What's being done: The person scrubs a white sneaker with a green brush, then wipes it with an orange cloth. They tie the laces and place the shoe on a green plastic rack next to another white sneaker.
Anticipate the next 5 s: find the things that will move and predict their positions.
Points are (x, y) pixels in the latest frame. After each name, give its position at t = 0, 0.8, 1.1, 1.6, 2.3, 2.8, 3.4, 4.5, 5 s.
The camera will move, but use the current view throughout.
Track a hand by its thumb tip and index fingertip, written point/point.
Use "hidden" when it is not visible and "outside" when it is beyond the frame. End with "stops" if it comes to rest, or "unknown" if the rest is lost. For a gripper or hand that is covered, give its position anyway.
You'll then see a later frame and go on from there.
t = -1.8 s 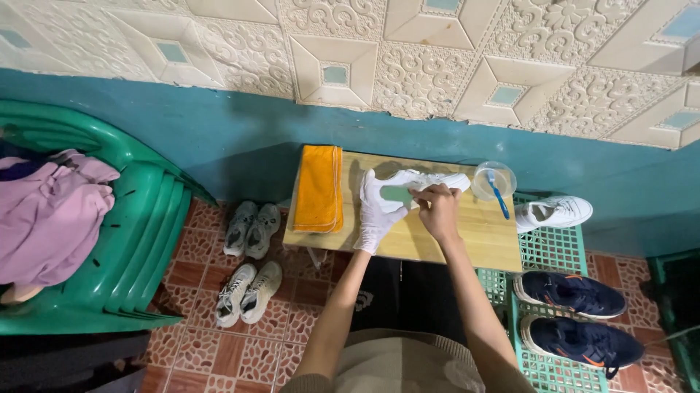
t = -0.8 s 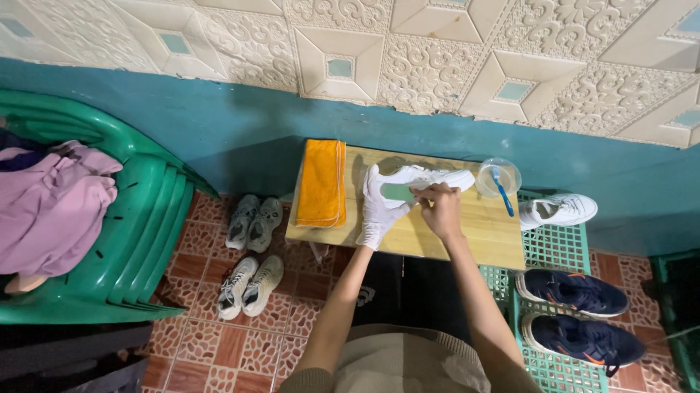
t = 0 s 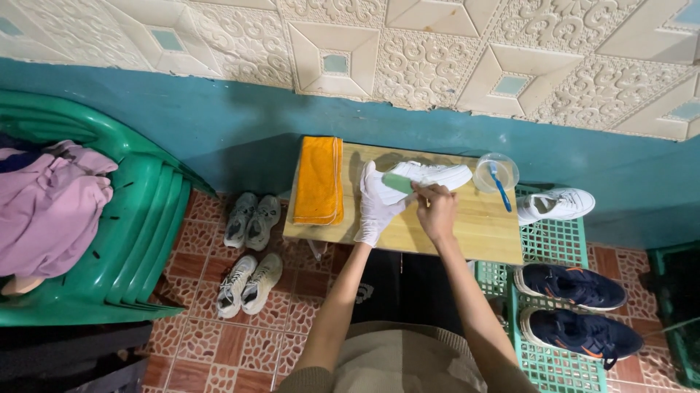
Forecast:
green brush: (405, 187) (420, 172) (403, 187) (426, 181) (423, 178) (410, 179) (411, 185) (450, 180) (451, 178)
left hand: (412, 203)/(370, 160) (411, 206)/(372, 162) (412, 203)/(371, 162) (411, 204)/(371, 162) (411, 204)/(370, 162) (409, 203)/(369, 161) (409, 200)/(377, 158) (417, 205)/(404, 163) (416, 204)/(405, 165)
right hand: (417, 195)/(412, 187) (429, 182)/(423, 174) (412, 196)/(405, 187) (435, 193)/(430, 184) (430, 189)/(426, 180) (421, 188)/(415, 180) (421, 194)/(417, 187) (457, 189)/(455, 182) (459, 189)/(455, 180)

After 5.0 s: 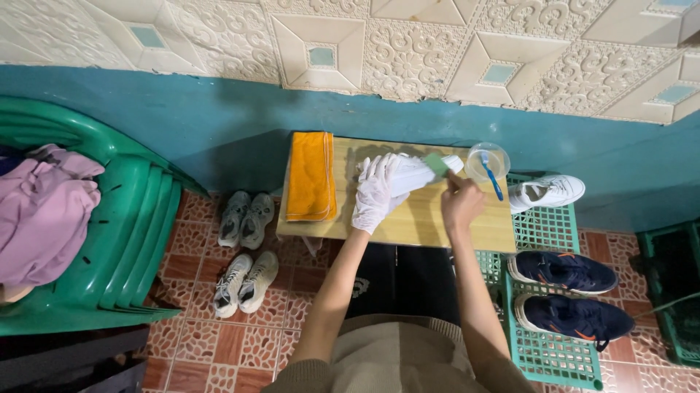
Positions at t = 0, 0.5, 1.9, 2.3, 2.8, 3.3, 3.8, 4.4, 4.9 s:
green brush: (442, 169) (444, 168) (464, 159) (431, 175) (428, 179) (444, 176) (454, 171) (447, 171) (446, 167)
right hand: (451, 181)/(446, 172) (452, 179)/(448, 172) (470, 171)/(469, 165) (436, 186)/(436, 180) (433, 194)/(434, 186) (445, 194)/(446, 185) (453, 186)/(456, 178) (446, 185)/(448, 178) (447, 181)/(450, 174)

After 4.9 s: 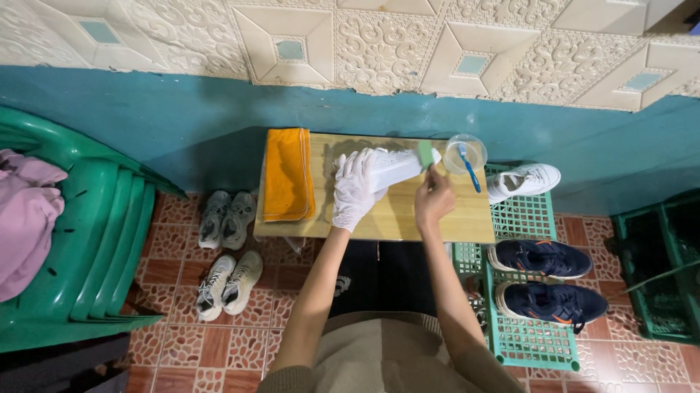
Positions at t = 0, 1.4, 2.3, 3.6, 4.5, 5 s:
green brush: (427, 160) (409, 160) (395, 166) (421, 154) (391, 163) (407, 164)
right hand: (428, 175)/(430, 167) (414, 176)/(412, 163) (401, 181)/(399, 171) (425, 167)/(425, 158) (396, 180)/(394, 168) (410, 178)/(409, 172)

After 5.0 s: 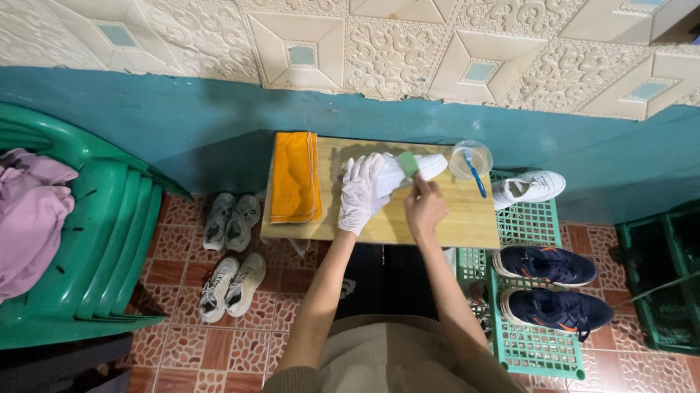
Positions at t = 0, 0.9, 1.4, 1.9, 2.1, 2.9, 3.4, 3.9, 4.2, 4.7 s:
green brush: (411, 169) (446, 166) (433, 169) (432, 170) (450, 161) (434, 169) (441, 164) (433, 161) (426, 162) (433, 155)
right hand: (414, 183)/(413, 177) (448, 178)/(449, 171) (437, 182)/(437, 176) (433, 187)/(435, 179) (450, 173)/(453, 167) (432, 185)/(432, 179) (440, 176)/(440, 171) (436, 174)/(435, 168) (428, 178)/(426, 169) (432, 168)/(431, 161)

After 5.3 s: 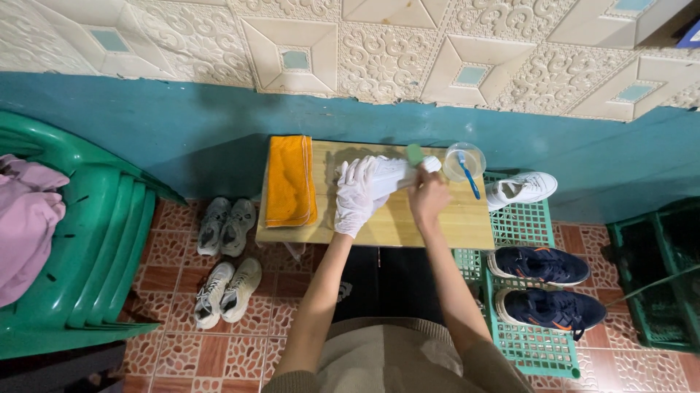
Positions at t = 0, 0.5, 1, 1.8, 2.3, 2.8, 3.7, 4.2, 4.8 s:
green brush: (417, 160) (410, 163) (400, 167) (425, 168) (429, 167) (434, 169) (436, 171) (427, 172) (417, 171)
right hand: (419, 175)/(416, 168) (411, 177)/(408, 171) (404, 183)/(401, 173) (429, 179)/(429, 172) (433, 179)/(433, 173) (437, 180)/(438, 175) (435, 185)/(437, 178) (427, 186)/(430, 180) (417, 186)/(418, 180)

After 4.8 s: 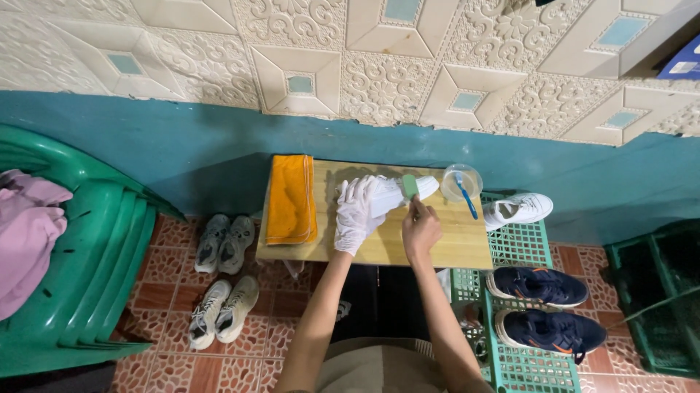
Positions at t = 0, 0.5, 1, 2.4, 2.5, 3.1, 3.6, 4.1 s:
white sneaker: (386, 193) (388, 195) (383, 198) (364, 193) (362, 193) (370, 208) (374, 205) (375, 204)
green brush: (412, 191) (418, 194) (435, 190) (430, 194) (426, 189) (414, 184) (407, 190) (409, 189)
left hand: (385, 215)/(374, 180) (387, 215)/(374, 180) (385, 211)/(381, 185) (384, 202)/(386, 177) (385, 197)/(380, 181) (399, 221)/(400, 186) (386, 211)/(369, 182) (386, 208)/(367, 182)
right hand: (413, 206)/(413, 200) (418, 208)/(419, 201) (437, 202)/(439, 194) (431, 205)/(433, 197) (426, 199)/(429, 192) (416, 194)/(417, 187) (410, 201)/(410, 195) (413, 199)/(411, 194)

